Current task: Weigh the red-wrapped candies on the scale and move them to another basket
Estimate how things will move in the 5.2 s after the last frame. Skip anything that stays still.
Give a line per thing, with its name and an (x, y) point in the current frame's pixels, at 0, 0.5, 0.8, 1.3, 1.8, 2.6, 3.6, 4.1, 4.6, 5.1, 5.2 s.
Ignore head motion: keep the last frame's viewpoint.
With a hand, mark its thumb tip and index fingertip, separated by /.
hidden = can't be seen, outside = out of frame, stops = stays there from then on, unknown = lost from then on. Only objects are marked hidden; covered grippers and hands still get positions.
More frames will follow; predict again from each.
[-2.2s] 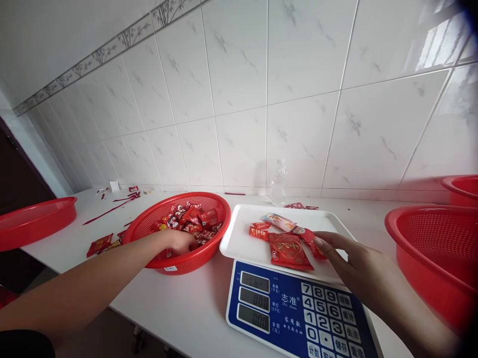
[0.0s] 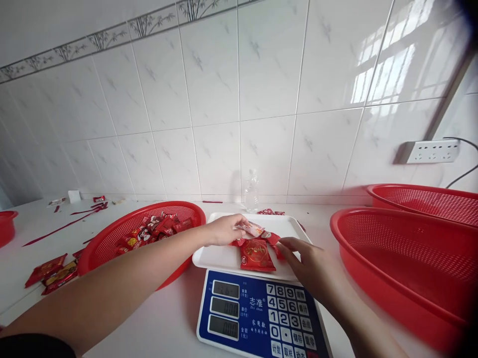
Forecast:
small red candy with pale lettering: (239, 242) (237, 238) (234, 237) hidden hidden hidden (228, 242) stops
oblong red wrapped candy: (276, 245) (272, 243) (272, 244) (273, 245) (272, 249) (269, 255) stops
small dark red wrapped candy: hidden hidden hidden hidden (251, 238) (260, 237) (265, 240) stops
small red candy with gold lettering: hidden hidden hidden hidden hidden hidden hidden hidden hidden (212, 228) (225, 232)
left hand: (242, 233)/(250, 228) (240, 234)/(242, 233) (235, 247)/(236, 243) (267, 239)/(257, 223) (266, 247)/(261, 236) (273, 247)/(269, 236) unknown
right hand: (280, 243)/(276, 248) (271, 251)/(265, 247) (272, 250)/(265, 246) (272, 251)/(264, 247) (275, 248)/(266, 241) (280, 242)/(274, 236) (275, 244)/(274, 242) (276, 246)/(273, 242) (276, 245)/(273, 243) (279, 242)/(274, 240) (280, 242)/(274, 240)

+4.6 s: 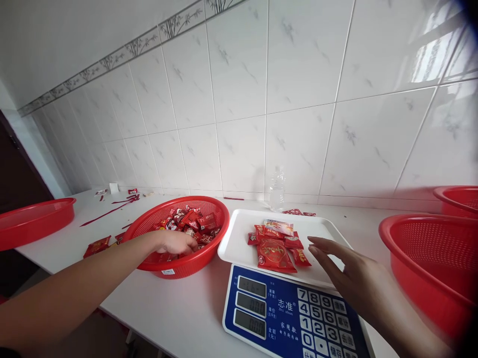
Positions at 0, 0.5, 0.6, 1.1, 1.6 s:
large red snack packet with gold print: (275, 256) (275, 256) (275, 256) (284, 252) (283, 253)
small red candy with gold lettering: hidden (237, 223) (252, 228) hidden hidden
left hand: (191, 258)/(196, 260) (243, 218)/(245, 215) (259, 220)/(260, 218) (312, 268)/(300, 229) (285, 231)/(283, 221)
right hand: (311, 246)/(306, 244) (316, 244)/(307, 241) (317, 244)/(307, 241) (306, 257)/(295, 256) (305, 254)/(300, 260)

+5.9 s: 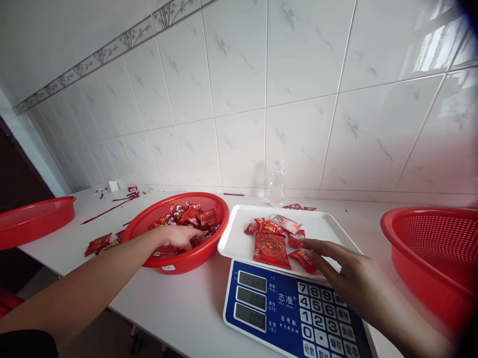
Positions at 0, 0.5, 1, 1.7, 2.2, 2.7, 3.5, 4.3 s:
small dark red wrapped candy: (297, 239) (297, 239) (297, 239) (297, 239) (297, 239) (297, 239) (297, 239) (280, 238)
small square red candy with gold lettering: hidden hidden (190, 230) (193, 227) (196, 225) (211, 202) (225, 241) (224, 237)
left hand: (191, 256)/(201, 250) (192, 233)/(200, 221) (190, 230)/(198, 224) (191, 249)/(195, 239) (195, 235)/(197, 229) (216, 208)/(213, 198) (225, 245)/(218, 229) (226, 244)/(221, 227)
right hand: (306, 250)/(298, 245) (308, 251)/(299, 246) (309, 249)/(299, 245) (308, 249)/(299, 245) (307, 250)/(297, 245) (324, 239)/(314, 238) (288, 261)/(279, 221) (283, 244)/(272, 230)

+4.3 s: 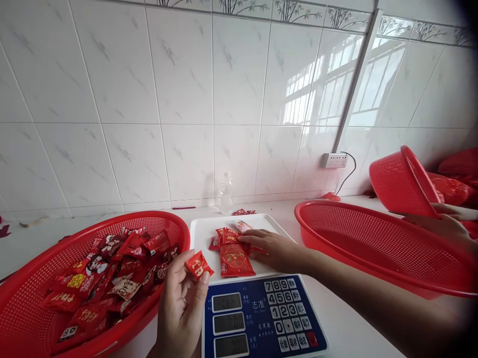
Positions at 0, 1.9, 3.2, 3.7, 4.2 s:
large red snack packet with gold print: (235, 261) (235, 261) (235, 261) (235, 261) (220, 257)
right hand: (249, 253)/(237, 241) (276, 219)/(275, 211) unknown

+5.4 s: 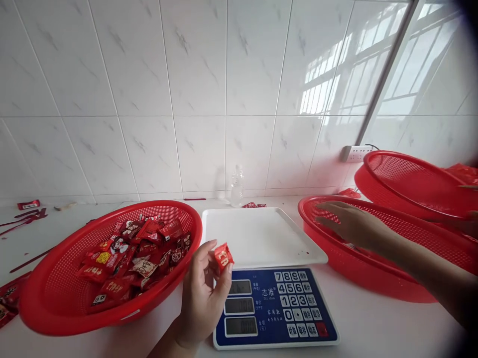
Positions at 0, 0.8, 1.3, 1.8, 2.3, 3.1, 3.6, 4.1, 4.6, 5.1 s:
small square red candy with gold lettering: (223, 257) (258, 240) stops
bunch of shiny red and white packets: hidden hidden hidden hidden hidden hidden hidden hidden (185, 190) (231, 204)
red candy with gold emblem: hidden hidden hidden hidden hidden hidden hidden hidden (195, 215) (240, 235)
left hand: (226, 265)/(217, 243) (225, 270)/(221, 245) (168, 230)/(171, 221) (155, 260)/(175, 230) (154, 245)/(147, 244) (158, 264)/(157, 240) unknown
right hand: (311, 216)/(309, 214) (261, 232)/(259, 223) unknown

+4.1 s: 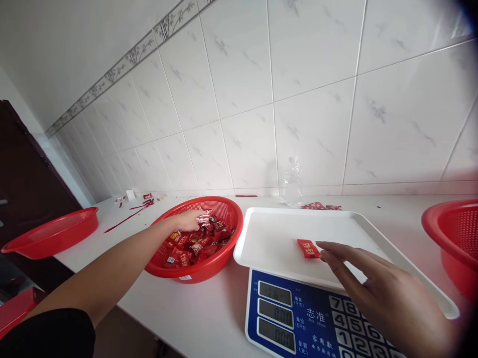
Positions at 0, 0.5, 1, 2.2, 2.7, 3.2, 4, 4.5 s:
bunch of shiny red and white packets: hidden (221, 188) (268, 203) (351, 252) (391, 241) (382, 241) (383, 241) (389, 240)
red candy with gold emblem: hidden (231, 211) (278, 238) hidden (275, 240) stops
plain red snack packet: hidden hidden hidden hidden hidden hidden (257, 213) (297, 226)
right hand: (327, 254)/(317, 250) (329, 252)/(318, 248) (336, 248)/(321, 244) (356, 257)/(339, 240) (379, 238)/(377, 238) (368, 240)/(374, 241) (378, 236)/(367, 230) (383, 234)/(371, 227)

